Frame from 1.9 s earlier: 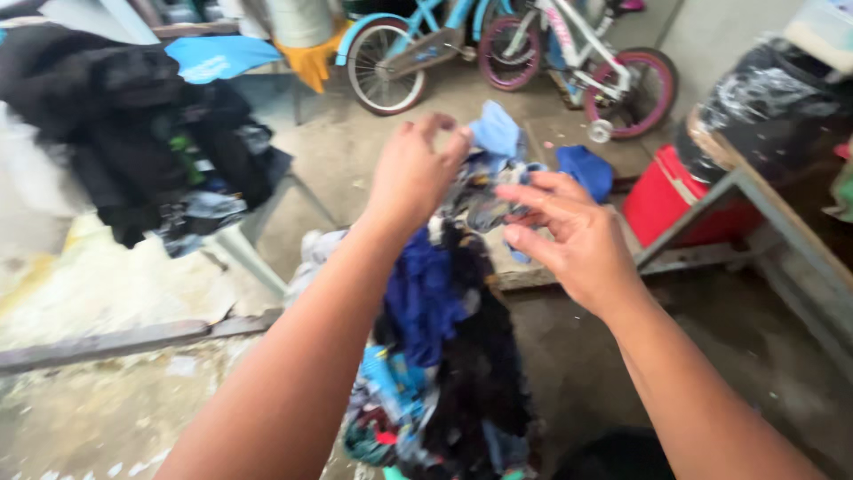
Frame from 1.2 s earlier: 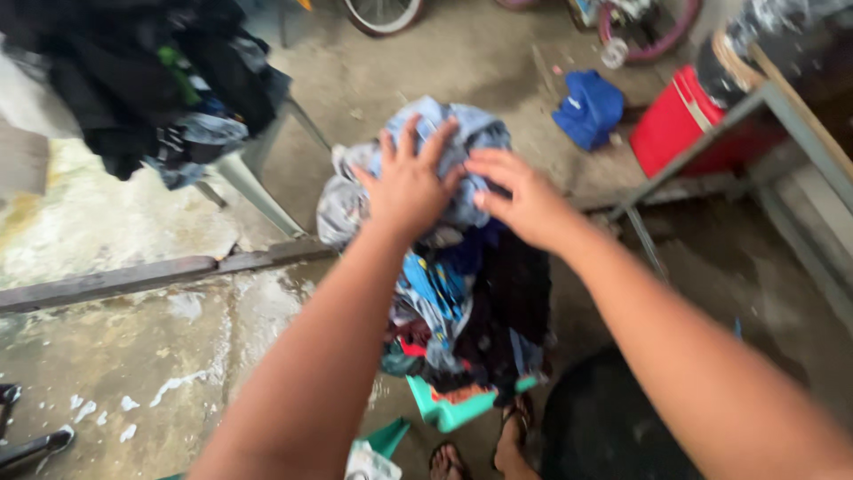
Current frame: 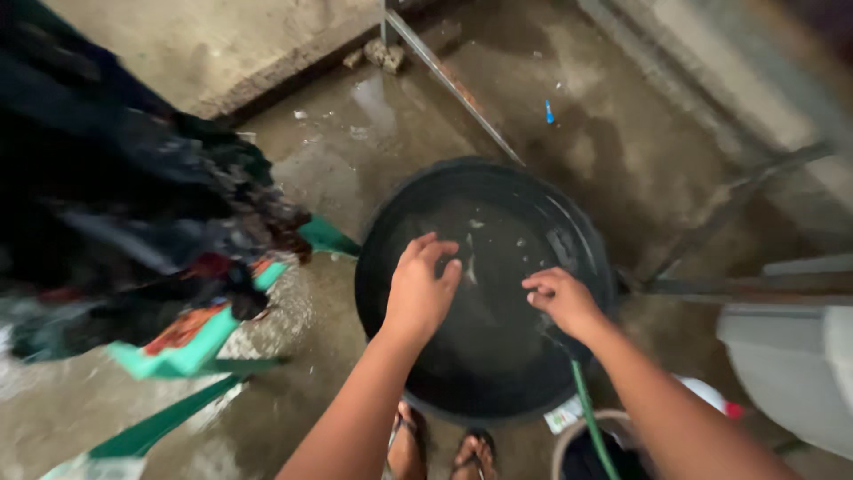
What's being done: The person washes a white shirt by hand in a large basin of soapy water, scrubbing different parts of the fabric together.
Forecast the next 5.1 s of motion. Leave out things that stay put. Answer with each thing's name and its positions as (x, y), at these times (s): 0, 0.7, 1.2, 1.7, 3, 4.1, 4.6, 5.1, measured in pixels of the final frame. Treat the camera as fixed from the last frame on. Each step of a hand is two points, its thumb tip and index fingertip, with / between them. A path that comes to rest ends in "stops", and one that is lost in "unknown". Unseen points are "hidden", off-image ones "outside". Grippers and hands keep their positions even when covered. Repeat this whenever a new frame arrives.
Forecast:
left hand: (456, 263)/(450, 245) (450, 283)/(444, 273) (435, 289)/(428, 279) (279, 311)/(267, 296) unknown
right hand: (530, 296)/(525, 283) (472, 298)/(470, 299) (460, 288)/(455, 285) (322, 294)/(307, 278) unknown

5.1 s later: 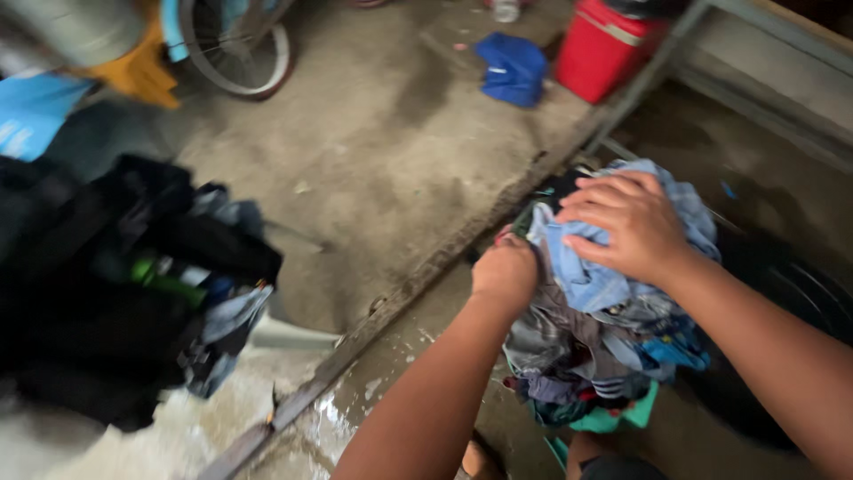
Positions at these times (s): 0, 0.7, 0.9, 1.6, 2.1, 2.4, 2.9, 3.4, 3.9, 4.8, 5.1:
pile of mixed wet clothes topped by a light blue garment: (606, 293) (615, 362) (618, 382) (592, 395) (623, 340) (634, 353) (630, 343) (594, 339) (574, 312) (584, 326) (587, 353)
green plastic chair: (606, 407) outside outside outside (571, 417) (570, 430) (572, 419) (555, 417) (498, 370) (493, 373) (490, 394)
left hand: (518, 251)/(509, 244) (522, 321)/(518, 305) (529, 334)/(525, 319) (526, 365)/(512, 307) (562, 321)/(545, 311) (566, 332)/(535, 301) (554, 328)/(524, 296) (526, 341)/(485, 316) (501, 338)/(458, 321) (449, 332)/(436, 268) (508, 433)/(591, 389)
right hand: (567, 241)/(564, 220) (580, 306)/(581, 288) (593, 324)/(593, 304) (599, 371)/(609, 359) (540, 450)/(516, 431) (566, 380)/(540, 353) (570, 389)/(547, 360) (563, 424)/(545, 394) (560, 429)/(546, 401) (549, 451)/(552, 419) (538, 437)/(557, 396)

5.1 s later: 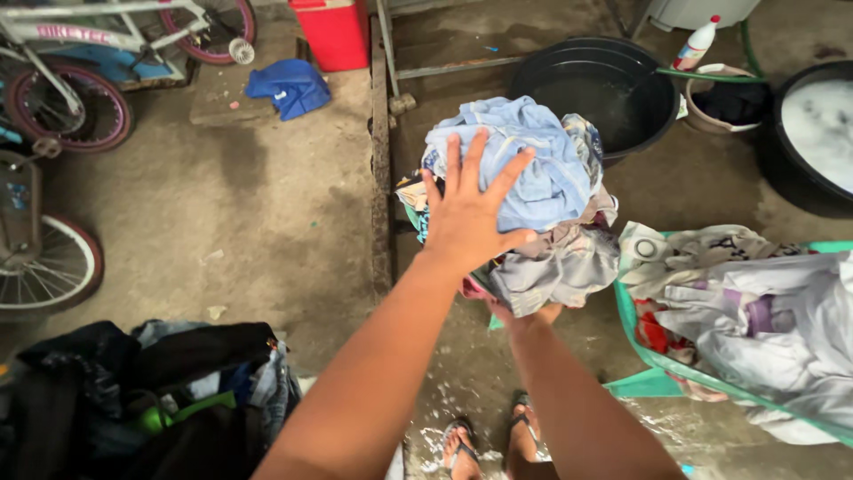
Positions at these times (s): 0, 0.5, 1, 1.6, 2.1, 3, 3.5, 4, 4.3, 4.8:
pile of mixed wet clothes topped by a light blue garment: (513, 200) (518, 215) (500, 214) (522, 245) (480, 258) (496, 286) (467, 272) (506, 253) (535, 347) (535, 347)
green plastic chair: (500, 293) (492, 313) (525, 313) (576, 336) (555, 339) (521, 240) stops
left hand: (532, 242)/(535, 154) (518, 264)/(517, 166) (534, 271)/(510, 174) (588, 318)/(553, 229) (465, 232)/(395, 197) (548, 298)/(498, 265) (468, 264)/(435, 233) (429, 261)/(426, 229) (350, 224)/(350, 205) (347, 164)/(349, 154)
right hand: (547, 257)/(529, 232) (516, 241)/(493, 225) (529, 241)/(510, 233) (574, 286)/(555, 287) (599, 340)/(587, 348) (577, 334)/(598, 275) (510, 299)/(536, 252) (445, 233)/(447, 206) (451, 220)/(461, 192) (399, 152)/(412, 132)

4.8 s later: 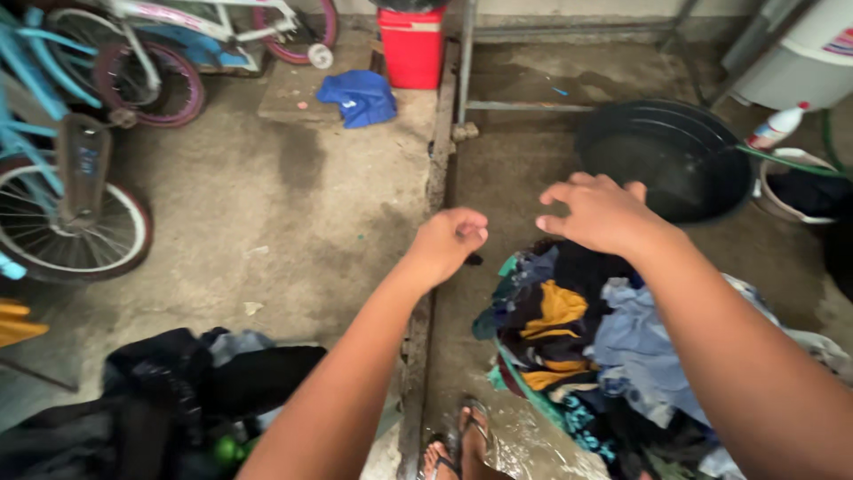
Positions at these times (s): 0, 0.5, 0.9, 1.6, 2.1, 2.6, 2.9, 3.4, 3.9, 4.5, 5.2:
black sock: (473, 259) (473, 259) (473, 259) (473, 259) (473, 259) (473, 259) (473, 259) (477, 255) (510, 177) (628, 153) (562, 122)
left hand: (484, 232)/(481, 220) (518, 153)/(519, 143) (499, 118)/(505, 111) (469, 68)/(474, 68) (491, 58)/(497, 58) (502, 81)/(507, 86) (504, 111)/(508, 116) (513, 138)/(517, 143) (537, 117)/(544, 122) (583, 83)/(594, 94) (454, 216)/(465, 244)
right hand: (543, 225)/(549, 204) (528, 183)/(535, 162) (485, 148)/(498, 130) (507, 137)/(523, 121) (515, 127)/(537, 110) (504, 135)/(537, 114) (484, 187)/(513, 178) (457, 232)/(472, 243) (490, 171)/(511, 176) (618, 198)/(655, 196) (381, 265)/(386, 296)

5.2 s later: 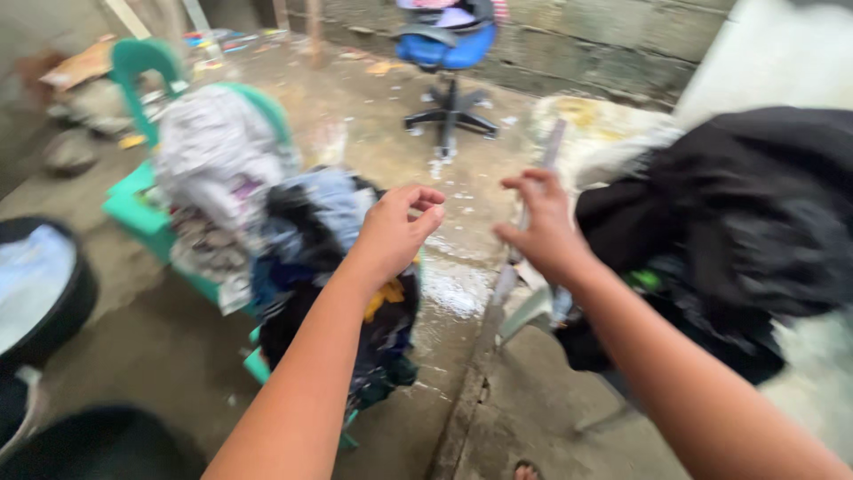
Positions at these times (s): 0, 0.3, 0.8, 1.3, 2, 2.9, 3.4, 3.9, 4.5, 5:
bundle of clothes with dark brown-black fabric: (746, 213) (746, 213) (703, 230) (706, 222) (600, 250) outside outside outside outside outside
left hand: (439, 213)/(436, 202) (588, 229)/(564, 202) (665, 239)/(572, 216) (627, 239)/(599, 245) (529, 263)/(522, 265) outside outside outside outside (31, 305)/(46, 284)
right hand: (497, 232)/(502, 186) (703, 243)/(738, 214) (769, 257)/(801, 277) (774, 238)/(783, 225) (715, 257)/(690, 230) outside outside outside outside (111, 326)/(121, 307)

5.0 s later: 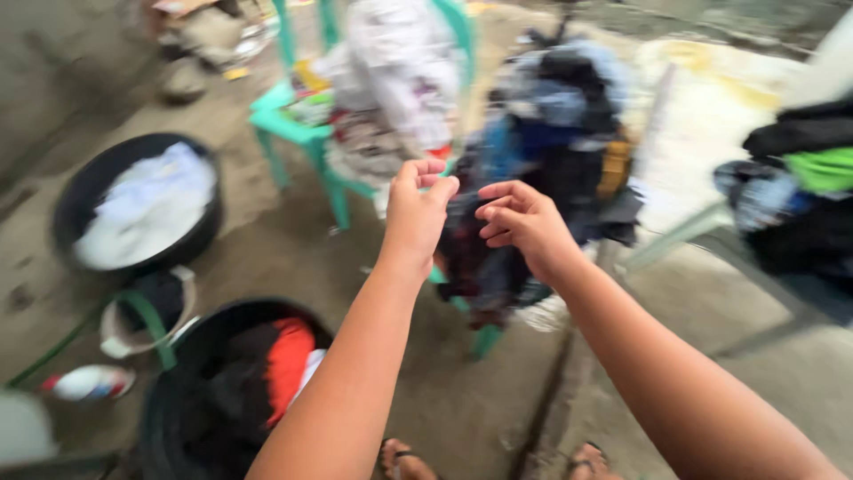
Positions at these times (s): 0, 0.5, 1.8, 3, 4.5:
small bunch of dark and pale blue garments: (625, 210) (625, 210) (583, 193) (561, 194) (805, 139)
left hand: (452, 180)/(442, 165) (757, 198)/(734, 179) (638, 154)/(630, 155) (616, 166)/(607, 158) (771, 174)/(753, 135)
right hand: (491, 210)/(484, 195) (804, 221)/(789, 210) (617, 209)/(627, 214) (593, 191)/(593, 191) outside

